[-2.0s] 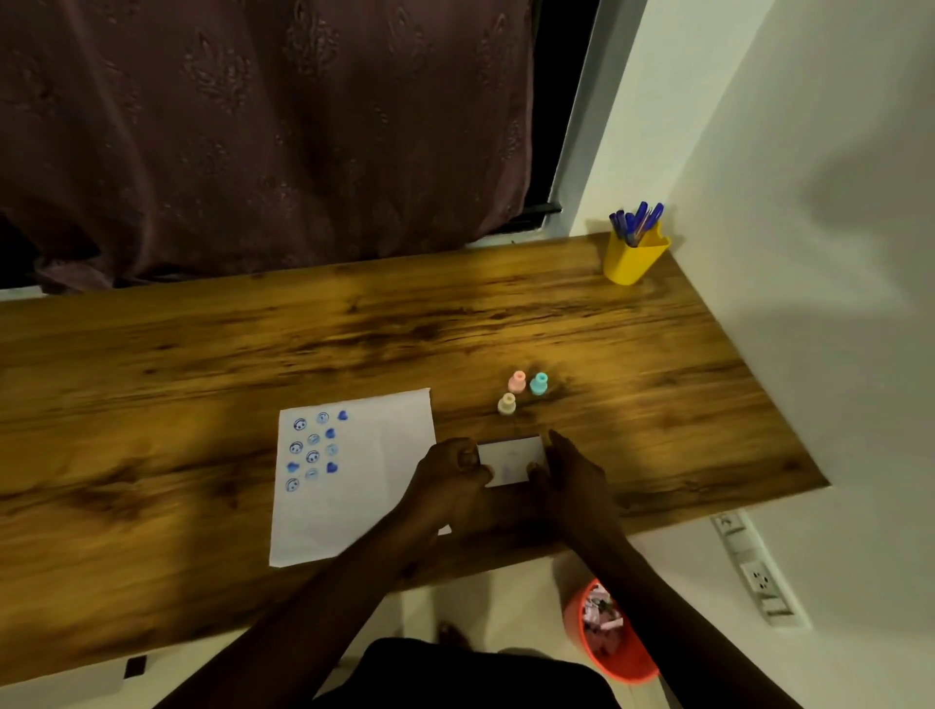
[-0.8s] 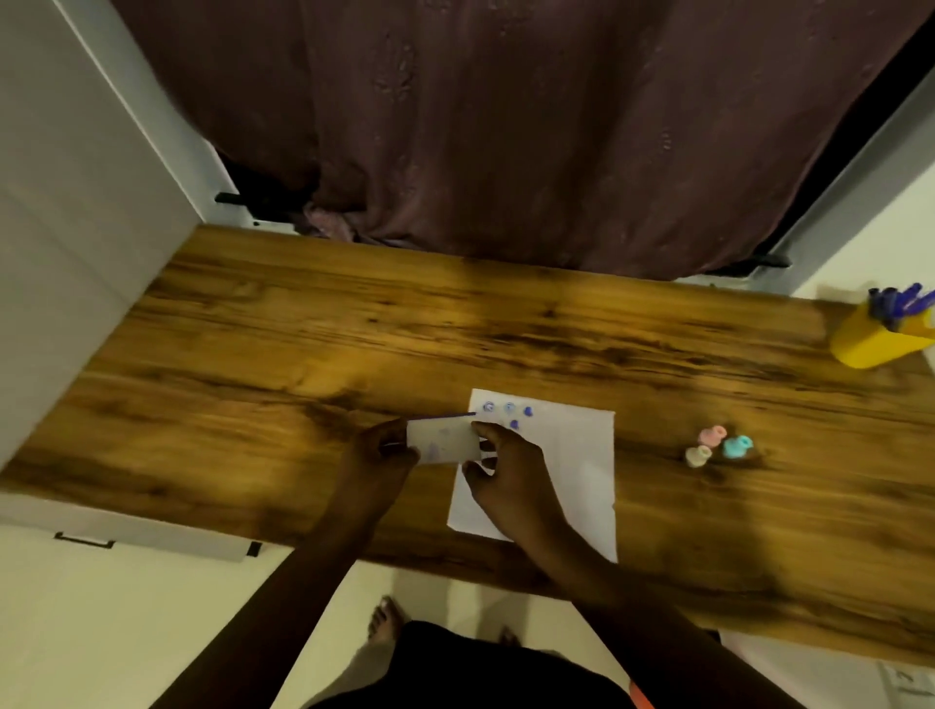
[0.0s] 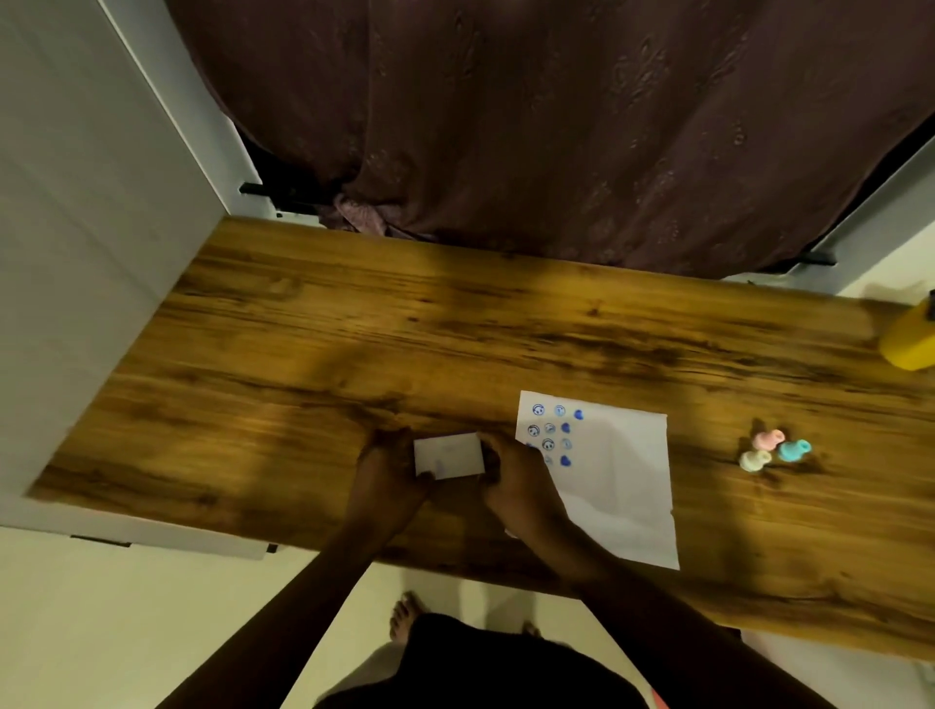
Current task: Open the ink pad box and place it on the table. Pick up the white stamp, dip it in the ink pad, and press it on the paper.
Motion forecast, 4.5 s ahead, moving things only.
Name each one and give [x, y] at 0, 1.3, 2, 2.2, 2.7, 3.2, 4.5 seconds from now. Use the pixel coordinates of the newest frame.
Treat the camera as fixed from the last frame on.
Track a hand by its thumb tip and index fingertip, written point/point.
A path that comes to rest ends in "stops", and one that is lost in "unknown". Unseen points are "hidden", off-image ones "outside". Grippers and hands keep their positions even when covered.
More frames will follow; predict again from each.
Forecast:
ink pad box with white lid: [449, 456] [450, 452] [446, 439] stops
white stamp: [754, 460] [754, 460] [754, 460] [754, 460] [754, 460] [754, 460] [693, 439]
left hand: [436, 474]/[419, 438] [435, 421]/[445, 414] [436, 400]/[441, 389] [437, 403]/[441, 392] [441, 402]/[444, 389] [558, 424]/[564, 413] [694, 456]/[689, 414]
right hand: [475, 472]/[481, 427] [489, 472]/[492, 470] [488, 465]/[492, 462] [486, 468]/[493, 459] [493, 464]/[497, 462] [600, 447]/[603, 428] [717, 439]/[716, 422]

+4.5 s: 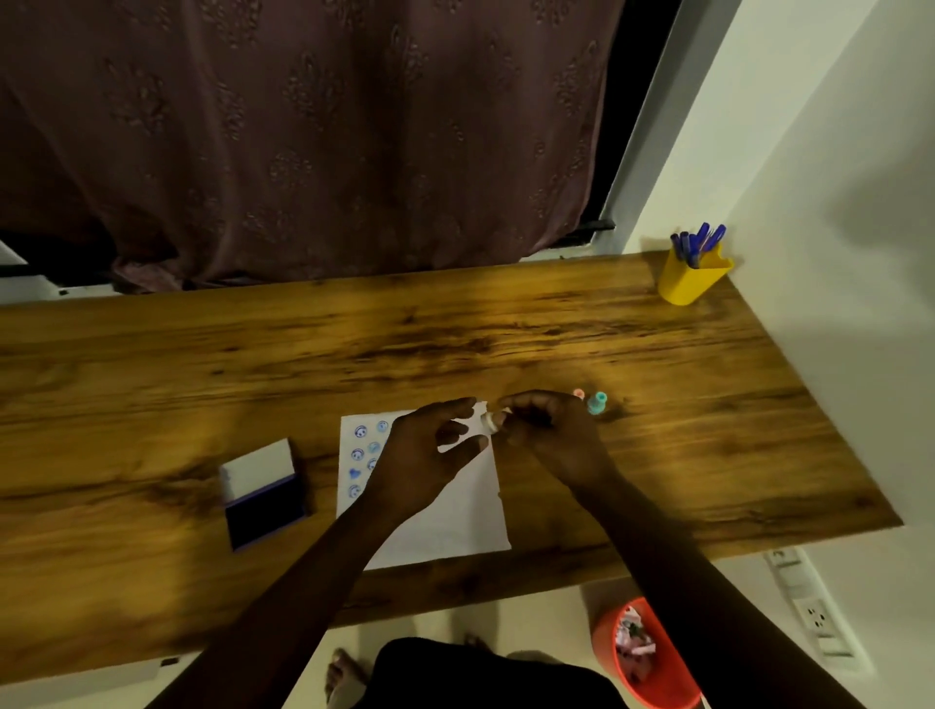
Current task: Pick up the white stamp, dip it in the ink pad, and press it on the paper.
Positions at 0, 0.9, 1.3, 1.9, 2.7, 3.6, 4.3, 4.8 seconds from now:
white stamp: [494, 421] [390, 422] [308, 461] [241, 509] [244, 514] [349, 505] [346, 508] [341, 480]
white stamp cap: hidden [344, 438] [219, 457] [164, 492] [177, 481] [259, 470] [241, 455] [270, 462]
left hand: [484, 439]/[476, 400] [345, 447]/[348, 433] [220, 469]/[222, 452] [164, 507]/[166, 489] [174, 495]/[178, 477] [259, 485]/[260, 467] [239, 467]/[241, 450] [270, 476]/[271, 458]
right hand: [500, 417]/[501, 401] [390, 423]/[390, 407] [302, 464]/[306, 446] [234, 511]/[235, 488] [241, 515]/[246, 496] [341, 510]/[354, 487] [339, 511]/[350, 492] [336, 492]/[348, 474]

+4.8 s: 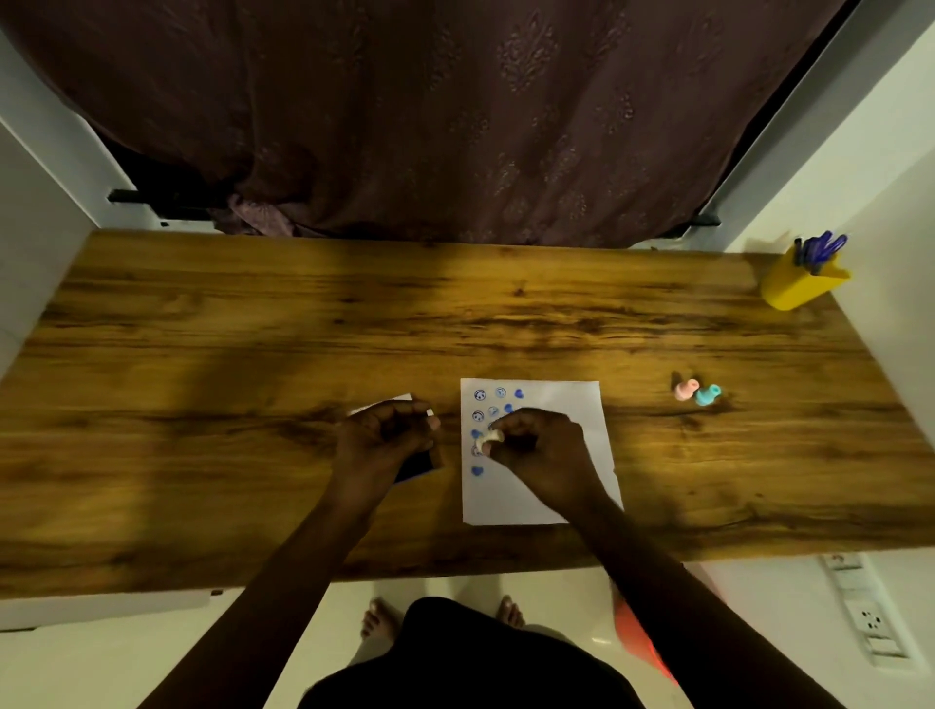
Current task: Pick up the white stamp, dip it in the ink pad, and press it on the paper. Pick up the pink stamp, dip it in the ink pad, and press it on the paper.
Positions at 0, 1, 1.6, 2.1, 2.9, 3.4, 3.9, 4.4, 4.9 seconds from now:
white stamp: [489, 439] [498, 435] [511, 431] [659, 438] [685, 453] stops
pink stamp: [687, 389] [687, 389] [687, 389] [687, 389] [687, 389] [687, 389] [680, 380] [600, 403] [553, 420]
white stamp cap: [431, 414] [485, 438] hidden hidden hidden hidden hidden hidden hidden
left hand: [432, 426]/[430, 409] [480, 430]/[490, 425] [493, 420]/[501, 418] [560, 419]/[562, 420] [620, 428]/[626, 430] [619, 424]/[624, 425] [602, 421]/[607, 417] [598, 420]/[585, 384] [550, 432]/[551, 392]
right hand: [483, 450]/[491, 434] [502, 441]/[499, 417] [517, 433]/[519, 415] [658, 441]/[664, 428] [686, 458]/[684, 435] [715, 384]/[710, 368] [690, 373]/[687, 364] [624, 396]/[615, 384] [569, 421]/[564, 404]

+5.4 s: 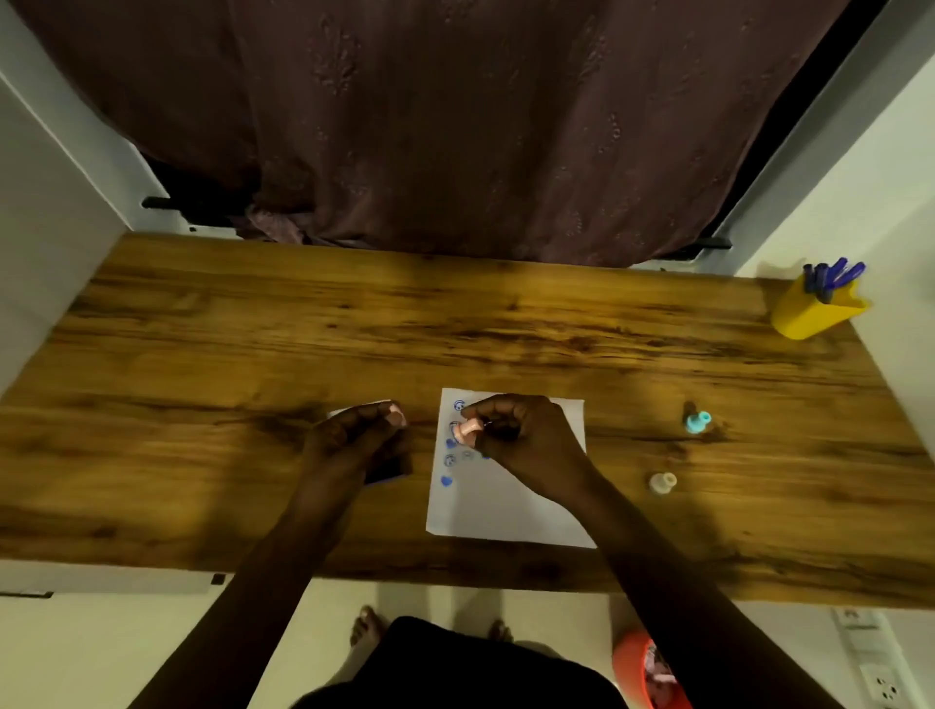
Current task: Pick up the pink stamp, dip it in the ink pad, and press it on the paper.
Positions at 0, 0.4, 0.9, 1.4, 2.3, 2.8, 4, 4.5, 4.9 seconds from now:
pink stamp: [466, 430] [386, 447] [369, 459] [372, 457] [473, 466] [470, 472] [482, 438] [505, 457] [583, 459]
pink stamp cap: [396, 412] [332, 415] [316, 423] [335, 417] [389, 420] [393, 424] [468, 439] hidden hidden
left hand: [393, 422]/[396, 410] [331, 427]/[339, 418] [312, 437]/[321, 425] [331, 427]/[341, 419] [384, 430]/[391, 422] [389, 432]/[396, 425] [459, 437]/[472, 430] [487, 462]/[496, 445] [523, 459]/[526, 447]
right hand: [462, 435]/[462, 412] [381, 441]/[379, 438] [366, 457]/[366, 443] [371, 455]/[369, 442] [462, 473]/[465, 456] [459, 477]/[466, 458] [486, 440]/[488, 418] [515, 456]/[515, 444] [591, 466]/[596, 443]

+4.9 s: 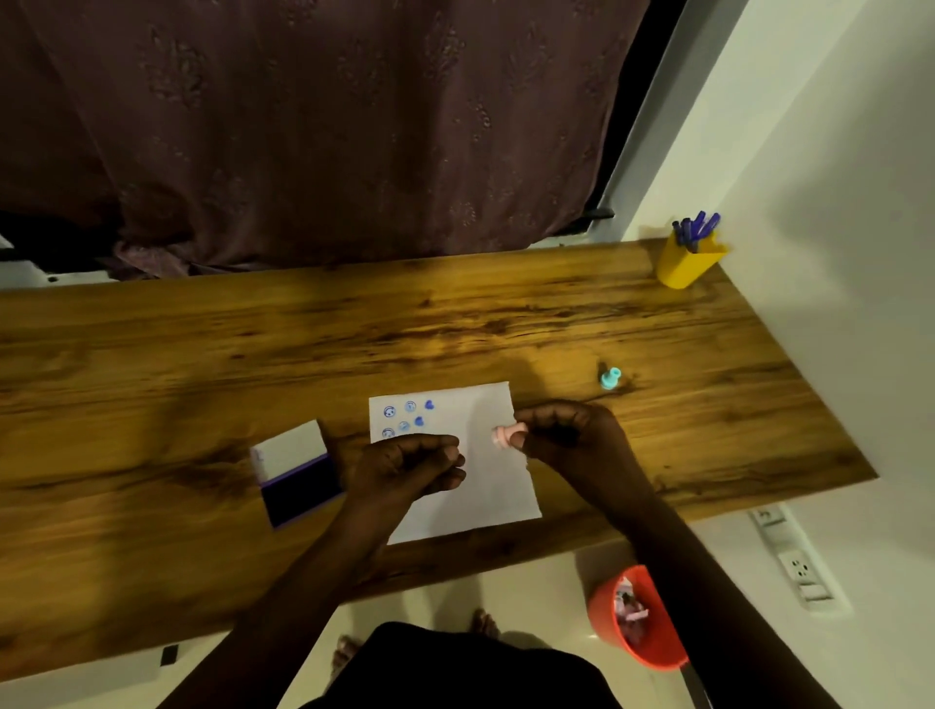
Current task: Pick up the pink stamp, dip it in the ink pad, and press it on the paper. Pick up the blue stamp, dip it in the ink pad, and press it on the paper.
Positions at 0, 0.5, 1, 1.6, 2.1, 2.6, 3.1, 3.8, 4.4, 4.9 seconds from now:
pink stamp: [507, 434] [623, 436] stops
light blue stamp: [611, 379] [611, 379] [611, 379] [608, 375] [564, 370] [461, 411] [424, 414] [317, 463] [308, 476] [333, 443]
light blue stamp cap: hidden hidden hidden hidden hidden hidden [386, 433] [210, 488] [185, 492] [238, 464]
left hand: [450, 447]/[453, 436] [507, 450]/[512, 440] [522, 451]/[528, 442] [518, 444]/[522, 434] [501, 438]/[505, 424] [448, 427]/[440, 402] [386, 441]/[392, 429] [206, 499]/[214, 482] [176, 497]/[191, 485] [232, 476]/[243, 460]
right hand: [512, 439]/[515, 417] [627, 437]/[621, 424] [625, 444]/[614, 436] [606, 384]/[607, 352] [571, 372]/[569, 354] [470, 416]/[464, 395] [430, 422]/[420, 398] [314, 466]/[311, 448] [293, 475]/[292, 458] [324, 450]/[325, 431]

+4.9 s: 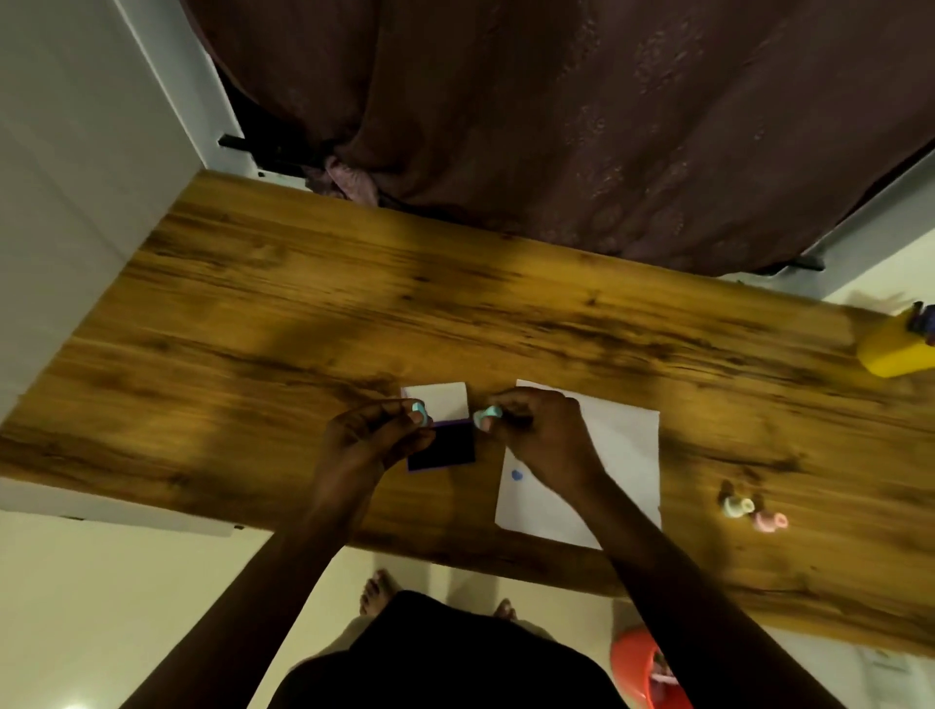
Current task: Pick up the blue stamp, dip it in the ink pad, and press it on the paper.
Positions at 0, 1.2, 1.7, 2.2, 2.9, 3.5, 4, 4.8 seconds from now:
light blue stamp: [486, 415] [564, 468] [618, 422] [630, 444] [647, 461] [672, 476] [793, 470] [774, 484]
light blue stamp cap: [419, 409] [512, 421] [538, 421] [598, 435] hidden hidden hidden hidden
left hand: [414, 420]/[422, 406] [508, 426]/[512, 415] [541, 427]/[540, 416] [600, 438]/[603, 427] [613, 452]/[618, 435] [646, 479]/[647, 457] [673, 481]/[663, 454] [648, 486]/[654, 466]
right hand: [485, 421]/[487, 402] [552, 474]/[555, 450] [612, 428]/[620, 410] [623, 453]/[627, 429] [641, 471]/[639, 445] [672, 471]/[660, 463] [781, 473]/[783, 466] [765, 495]/[761, 474]

